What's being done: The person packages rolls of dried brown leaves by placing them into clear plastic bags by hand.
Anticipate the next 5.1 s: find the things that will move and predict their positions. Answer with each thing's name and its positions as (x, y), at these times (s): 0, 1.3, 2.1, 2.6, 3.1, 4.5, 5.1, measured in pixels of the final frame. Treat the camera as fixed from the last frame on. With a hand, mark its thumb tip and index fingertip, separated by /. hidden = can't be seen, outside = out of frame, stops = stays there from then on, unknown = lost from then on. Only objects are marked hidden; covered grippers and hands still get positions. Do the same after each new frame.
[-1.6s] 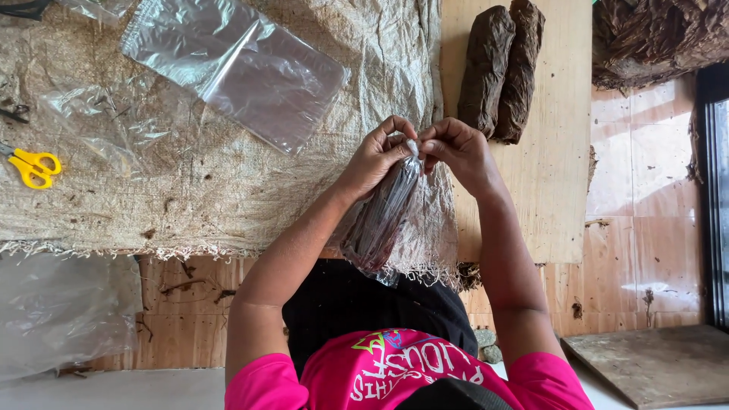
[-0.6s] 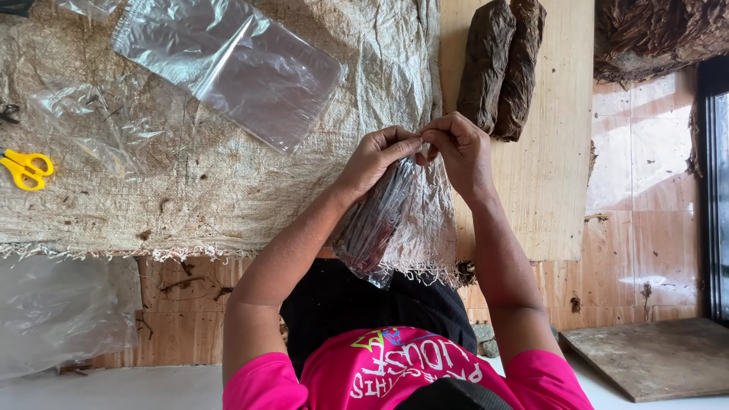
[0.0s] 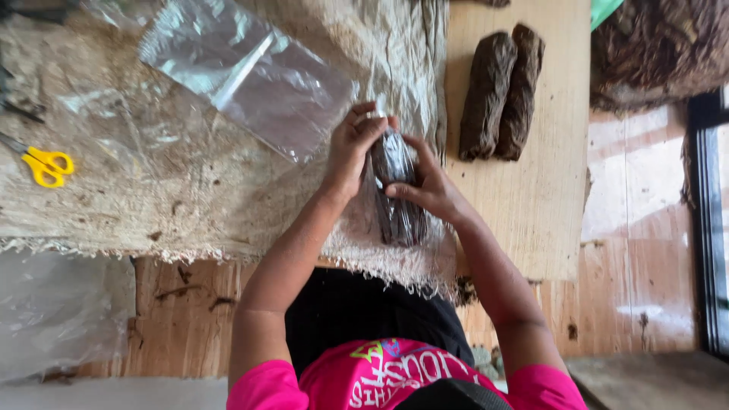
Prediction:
leaf roll in clear plastic bag: (395, 186) (400, 138) (389, 127) (388, 137) hidden hidden hidden
stack of clear plastic bags: (248, 75) (248, 75) (248, 75) (248, 75) (248, 75) (246, 63) (396, 90)
left hand: (386, 123)/(378, 113) (363, 117)/(353, 88) (351, 115)/(355, 106) (367, 102)/(364, 112) outside (271, 92)/(246, 65) (244, 132)/(228, 52)
right hand: (390, 196)/(403, 136) (453, 131)/(452, 138) (442, 155)/(434, 133) (484, 134)/(434, 110) (466, 138)/(413, 143) (332, 91)/(339, 75) (465, 97)/(469, 80)

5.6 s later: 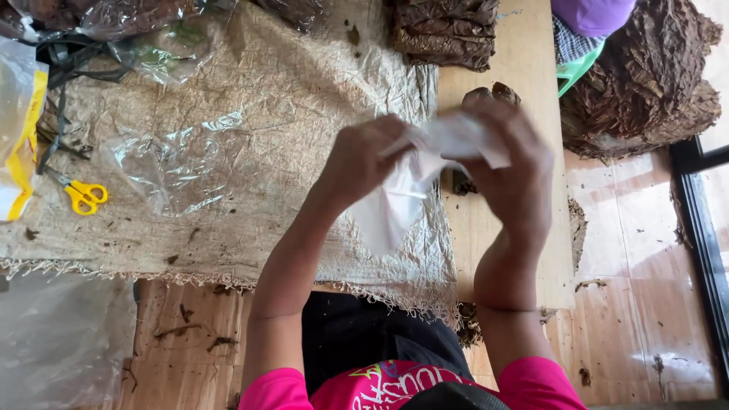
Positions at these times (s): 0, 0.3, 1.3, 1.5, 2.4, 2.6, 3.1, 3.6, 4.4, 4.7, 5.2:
stack of clear plastic bags: (410, 171) (386, 151) (415, 180) (412, 186) (397, 156) (398, 143) (375, 141) (368, 138) (380, 168) (366, 133) (390, 153)
left hand: (422, 148)/(413, 149) (376, 121)/(373, 134) (389, 149)/(391, 148) (387, 157)/(394, 163) (393, 181)/(397, 188) (383, 171)/(382, 176) (363, 164)/(362, 160) (365, 162)/(365, 156) (387, 187)/(392, 181) (363, 160)/(364, 147) (379, 183)/(379, 148)
right hand: (444, 148)/(465, 107) (386, 129)/(403, 96) (400, 114)/(392, 104) (399, 103)/(383, 108) (401, 110)/(402, 115) (458, 102)/(394, 90) (472, 107)/(419, 76) (386, 120)/(381, 113) (396, 120)/(382, 117) (411, 102)/(396, 95) (399, 126)/(400, 128)

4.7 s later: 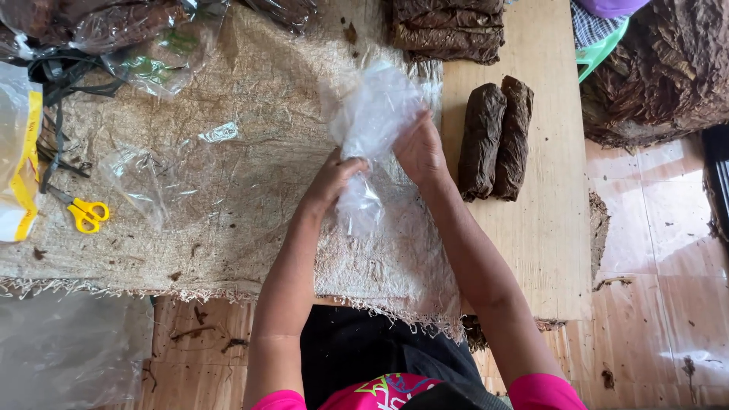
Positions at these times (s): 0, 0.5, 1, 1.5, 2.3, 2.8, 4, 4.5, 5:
stack of clear plastic bags: (367, 142) (392, 161) (379, 157) (364, 156) (348, 131) (362, 132) (377, 165) (307, 133) (359, 159)
left hand: (368, 166)/(369, 151) (384, 189)/(384, 152) (364, 175)/(361, 134) (360, 182)/(363, 153) (346, 158)/(341, 168) (364, 164)/(362, 147) (387, 178)/(377, 156) (323, 162)/(295, 149) (262, 193)/(243, 167)
right hand: (417, 102)/(401, 95) (406, 127)/(406, 128) (417, 116)/(413, 139) (451, 110)/(418, 143) (390, 136)/(389, 132) (399, 128)/(403, 116) (389, 148)/(396, 107) (461, 98)/(433, 116) (400, 131)/(403, 121)

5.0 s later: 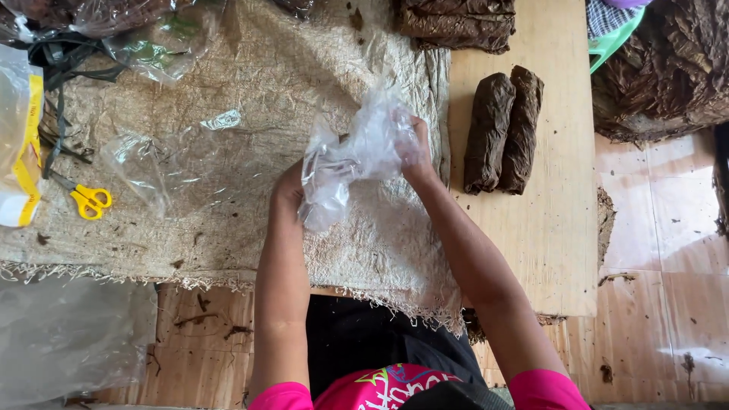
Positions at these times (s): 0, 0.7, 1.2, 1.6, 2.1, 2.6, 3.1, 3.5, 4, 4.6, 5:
stack of clear plastic bags: (355, 157) (356, 152) (375, 122) (376, 132) (340, 117) (367, 155) (360, 140) (379, 159) (373, 152) (357, 131) (333, 243)
left hand: (256, 190)/(238, 163) (312, 145)/(305, 111) (340, 137)/(359, 122) (347, 148)/(365, 136) (339, 141)/(347, 146) (378, 173)/(379, 159) (370, 159)/(373, 151) (369, 188)/(375, 159) (348, 171)/(350, 130) (340, 159)/(332, 120) (343, 255)/(356, 239)
right hand: (398, 129)/(402, 118) (403, 118)/(388, 102) (375, 140)/(390, 121) (368, 151)/(371, 120) (458, 102)/(425, 72) (388, 141)/(381, 142) (435, 116)/(410, 102) (379, 145)/(376, 118) (407, 169)/(407, 80) (370, 203)/(393, 137) (359, 209)/(315, 205)

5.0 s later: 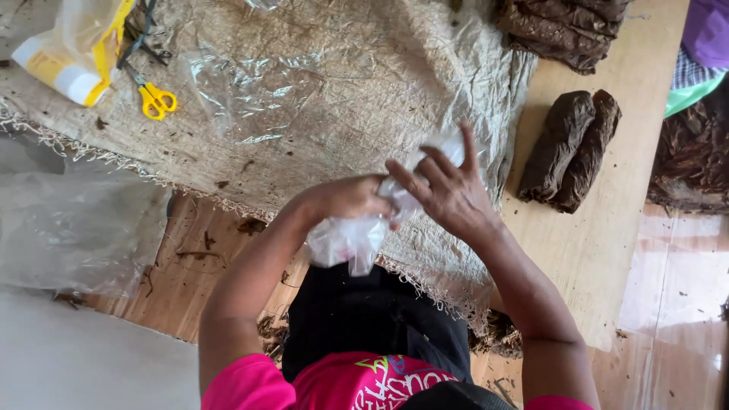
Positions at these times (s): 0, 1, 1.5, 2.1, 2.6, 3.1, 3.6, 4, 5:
stack of clear plastic bags: (382, 205) (340, 41) (356, 61) stops
single clear plastic bag: (248, 96) (248, 96) (250, 91) (229, 84) (222, 68) (180, 67) (470, 205) (467, 207) (462, 219)
left hand: (396, 215)/(409, 206) (278, 119)/(273, 112) (285, 135)/(280, 121) (223, 124)/(227, 120) (168, 89)/(172, 83) (160, 104)/(159, 94) (453, 156)/(454, 159) (494, 166)/(480, 129) (484, 165)/(483, 156)
right hand: (416, 179)/(385, 160) (361, 116)/(355, 69) (385, 147)/(391, 85) (393, 150)/(406, 90) (385, 167)/(390, 116) (381, 139)/(375, 99) (593, 179)/(524, 107) (501, 156)/(507, 138) (478, 172)/(483, 169)

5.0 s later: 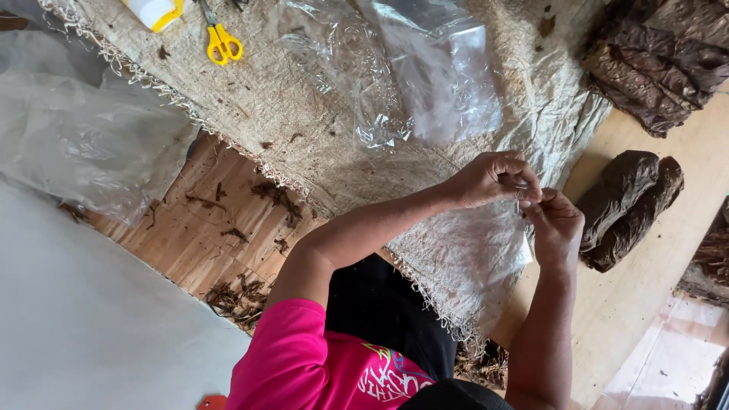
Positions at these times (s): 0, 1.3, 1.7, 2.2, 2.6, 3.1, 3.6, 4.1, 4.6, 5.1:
single clear plastic bag: (496, 245) (492, 238) (493, 236) (505, 242) (503, 241) (508, 241) (511, 246) (536, 212) (565, 199) (566, 215)
left hand: (537, 199)/(538, 189) (528, 193)/(523, 191) (527, 186)/(532, 165) (530, 186)/(524, 180) (516, 186)/(520, 179) (527, 205)/(549, 178) (540, 205)/(527, 197) (522, 187)/(524, 179) (551, 249)/(589, 253) (528, 280)/(575, 315)
right hand: (522, 203)/(528, 201) (547, 189)/(542, 192) (520, 203)/(537, 195) (545, 190)/(535, 195) (545, 196)/(546, 183) (515, 216)/(535, 209) (552, 196)/(543, 203) (498, 230)/(505, 228) (545, 185)/(549, 173) (539, 159)/(567, 132)

